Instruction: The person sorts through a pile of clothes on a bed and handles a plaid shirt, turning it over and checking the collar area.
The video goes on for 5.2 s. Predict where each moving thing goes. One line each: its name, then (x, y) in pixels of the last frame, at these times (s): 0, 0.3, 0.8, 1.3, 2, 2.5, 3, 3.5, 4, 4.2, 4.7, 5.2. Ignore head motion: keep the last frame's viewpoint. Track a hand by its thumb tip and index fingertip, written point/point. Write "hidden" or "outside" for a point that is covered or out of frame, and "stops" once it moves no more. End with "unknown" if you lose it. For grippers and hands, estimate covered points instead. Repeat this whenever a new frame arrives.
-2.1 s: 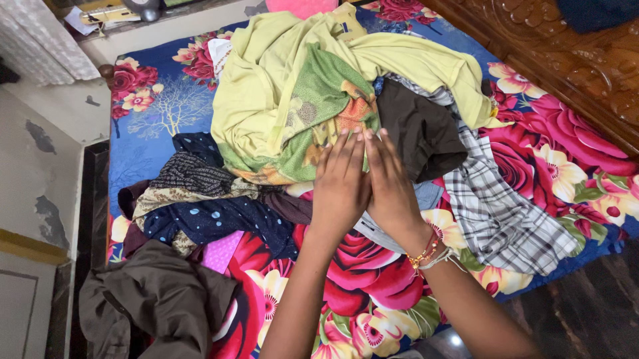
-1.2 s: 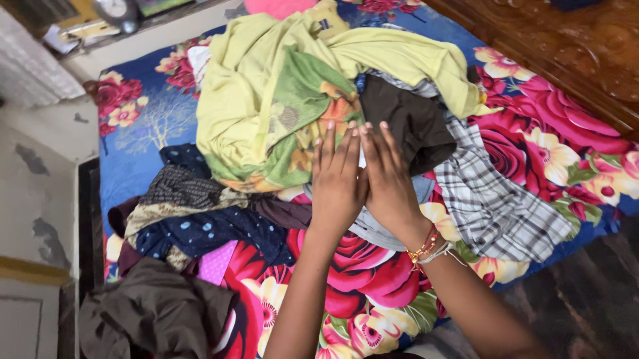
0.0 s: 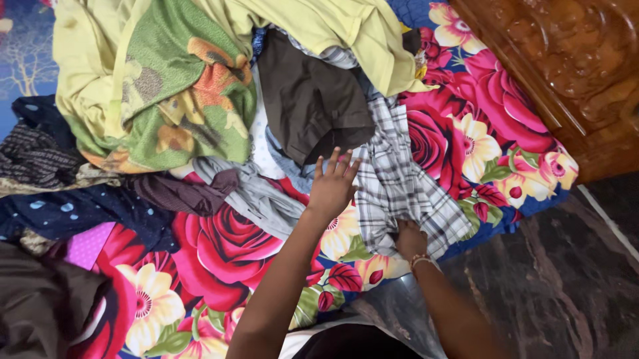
white plaid shirt: (404, 189) (403, 179) (256, 244) outside outside stops
white plaid shirt: (334, 56) (334, 56) (334, 56) (334, 56) (334, 56) (334, 56) (334, 56) (334, 56) (334, 56) (334, 56) (384, 83) (368, 81)
green floral towel: (185, 95) (185, 95) (185, 95) (185, 95) (178, 101) (131, 311) (6, 330) stops
large pale yellow cloth: (125, 40) (125, 40) (125, 40) (125, 40) (97, 74) (157, 127) (167, 184) (151, 189) (132, 200) (129, 170) stops
white cloth with blue dots: (264, 145) (264, 145) (264, 145) (264, 145) (264, 145) (264, 145) (264, 145) (237, 98) (275, 122) (366, 137) (404, 172) (404, 172)
dark brown trousers: (312, 100) (312, 100) (312, 100) (312, 100) (312, 100) (312, 100) (312, 100) (315, 103) (339, 101) (374, 90) (384, 97) (384, 97)
blue patterned garment: (259, 42) (259, 42) (259, 42) (259, 42) (259, 42) (259, 42) (259, 42) (259, 42) (236, 66) (245, 90) (280, 123) (280, 123)
left hand: (356, 189)/(357, 160) (351, 179)/(346, 157) (231, 209)/(239, 198) outside (130, 178)/(113, 156) outside/(96, 295) (193, 243)/(189, 237) (95, 347)/(76, 339) (173, 221)/(148, 206) (203, 202)/(173, 183) (261, 172)/(239, 147) (269, 167)/(251, 145)
right hand: (390, 233)/(396, 214) (381, 183)/(379, 174) (250, 315)/(236, 299) (296, 224)/(302, 200) (297, 171)/(299, 152) (164, 281)/(162, 269) (288, 133)/(287, 133) (255, 129)/(269, 134) (347, 152)/(352, 154) (449, 150)/(451, 151) (401, 138)/(411, 117) (391, 115)/(393, 106)

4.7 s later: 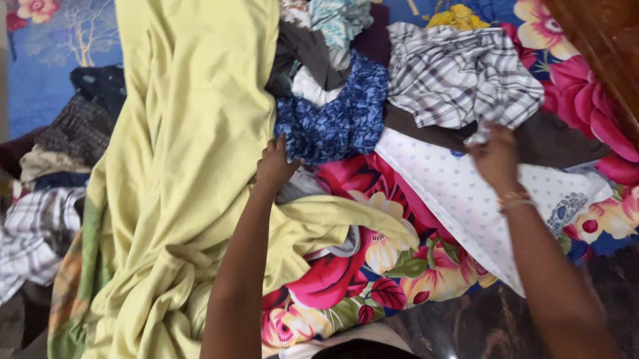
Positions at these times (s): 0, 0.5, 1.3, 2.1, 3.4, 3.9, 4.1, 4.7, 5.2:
white plaid shirt: (461, 78) (438, 70) (299, 167) (273, 151) (285, 175) (266, 183) (250, 182) (213, 238) (248, 251)
left hand: (304, 162)/(282, 133) (313, 159)/(296, 134) (240, 185)/(258, 179) (254, 196)/(215, 174) (230, 156)/(239, 158) (177, 133)/(190, 129) (172, 117)/(177, 113) (197, 165)/(180, 125) (181, 215)/(187, 182)
right hand: (467, 140)/(483, 117) (457, 110)/(461, 100) (328, 177)/(322, 174) (253, 184)/(243, 178) (278, 172)/(300, 113) (303, 143)/(276, 125) (315, 189)/(270, 169) (205, 154)/(170, 133) (280, 164)/(224, 151)

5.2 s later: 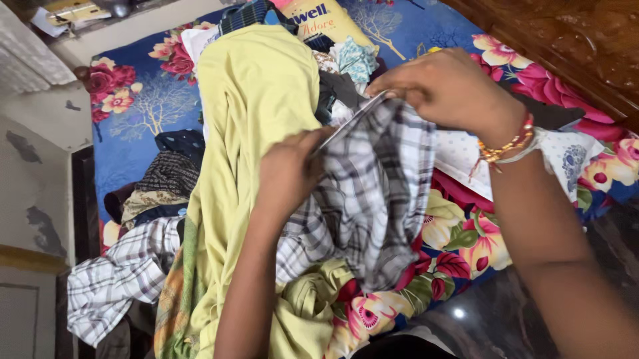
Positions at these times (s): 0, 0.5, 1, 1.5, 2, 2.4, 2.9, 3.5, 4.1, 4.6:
white plaid shirt: (369, 189) (419, 151) (443, 138) (414, 153) (392, 155) (395, 178) (397, 157) (363, 179) (415, 177) (425, 166)
left hand: (326, 161)/(332, 133) (227, 158)/(237, 143) (390, 123)/(377, 114) (384, 94)/(382, 86) (446, 156)/(450, 132) (483, 187)/(493, 156) (342, 100)/(333, 102) (434, 121)/(424, 112) (421, 102)/(404, 87) (438, 110)/(437, 88)
right hand: (404, 97)/(370, 93) (521, 19)/(503, 8) (473, 45)/(461, 38) (425, 132)/(419, 124) (380, 183)/(378, 174) (379, 187)/(377, 175) (404, 191)/(384, 181) (391, 191)/(386, 190) (422, 168)/(418, 122) (440, 114)/(430, 110)

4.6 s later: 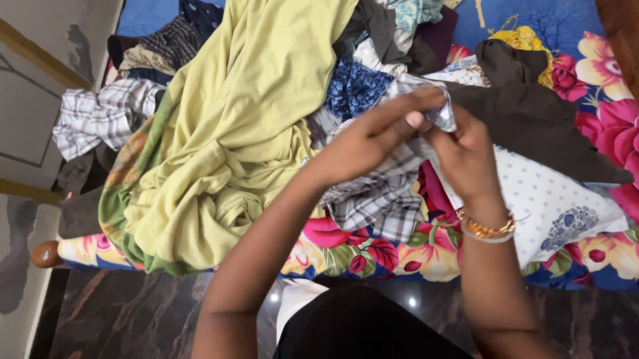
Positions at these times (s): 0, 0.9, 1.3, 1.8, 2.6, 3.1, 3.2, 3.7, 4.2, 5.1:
white plaid shirt: (379, 179) (382, 163) (380, 136) (283, 141) (301, 141) (315, 136) (306, 138) (340, 142) (392, 120) (443, 114)
left hand: (416, 125)/(435, 98) (316, 158)/(330, 149) (302, 53)/(301, 58) (211, 24)/(226, 16) (284, 16)/(319, 14) (311, 26)/(313, 20) (327, 36)/(328, 25) (342, 80)/(337, 71) (342, 140)/(322, 123) (378, 164)/(376, 157)
right hand: (433, 131)/(427, 120) (544, 22)/(508, 22) (554, 47)/(536, 37) (380, 105)/(379, 98) (371, 51)/(384, 40) (393, 56)/(420, 23) (377, 81)/(414, 10) (370, 75)/(387, 58) (480, 17)/(491, 16) outside

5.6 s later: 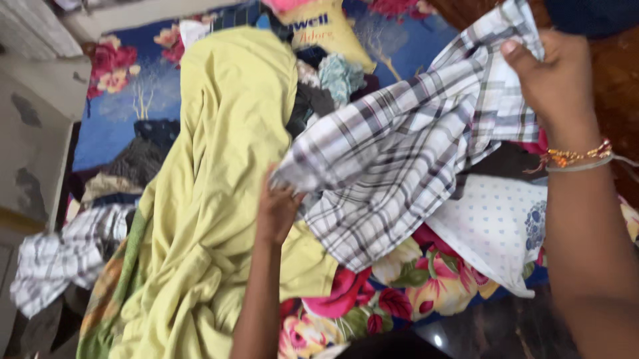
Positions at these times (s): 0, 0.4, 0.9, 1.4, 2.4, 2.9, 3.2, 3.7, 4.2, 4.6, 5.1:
white plaid shirt: (409, 150) (411, 158) (411, 155) (372, 139) (299, 150) (293, 167) (287, 171) (294, 184) (293, 220) (289, 223) (278, 220)
left hand: (287, 190)/(263, 160) (345, 174)/(320, 154) (253, 143)/(252, 135) (377, 166)/(359, 140) (290, 134)/(295, 129) (308, 154)/(300, 153) (317, 165)/(315, 168) (299, 155)/(304, 154) (272, 171)/(272, 164) (279, 174)/(282, 176) (269, 169)/(276, 171)
right hand: (505, 43)/(506, 53) (463, 65)/(464, 67) (489, 68)/(487, 40) (383, 68)/(377, 41) (323, 125)/(328, 122) (317, 153)/(317, 144) (323, 149)/(325, 143) (310, 162)/(305, 146) (306, 166)/(310, 143) (286, 170)/(285, 167) (273, 176)/(272, 167)

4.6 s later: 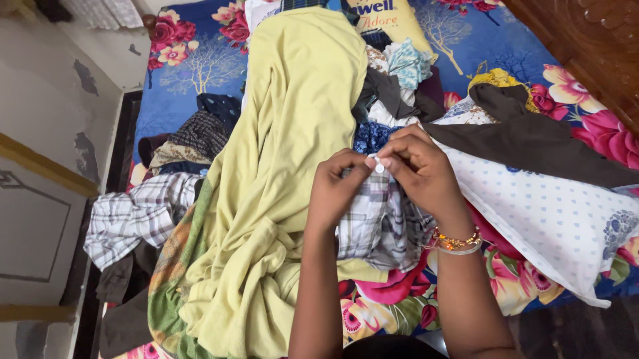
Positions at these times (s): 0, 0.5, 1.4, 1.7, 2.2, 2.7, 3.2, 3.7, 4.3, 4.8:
white plaid shirt: (379, 214) (370, 210) (371, 209) (379, 203) (382, 209) (394, 211) (411, 214) (399, 225) (405, 224) (406, 228)
left hand: (371, 164)/(371, 166) (360, 159)/(365, 161) (377, 149)/(375, 161) (398, 141)/(392, 154) (415, 156)/(410, 151) (419, 143)/(424, 131) (429, 152)/(425, 144) (400, 162)/(404, 169) (398, 170)/(403, 176) (427, 164)/(419, 174)
right hand: (383, 160)/(382, 157) (373, 166)/(374, 156) (398, 166)/(393, 157) (417, 160)/(412, 149) (437, 172)/(435, 151) (425, 148)/(435, 121) (437, 147)/(446, 142) (411, 177)/(422, 165) (434, 181)/(434, 171) (450, 183)/(438, 175)

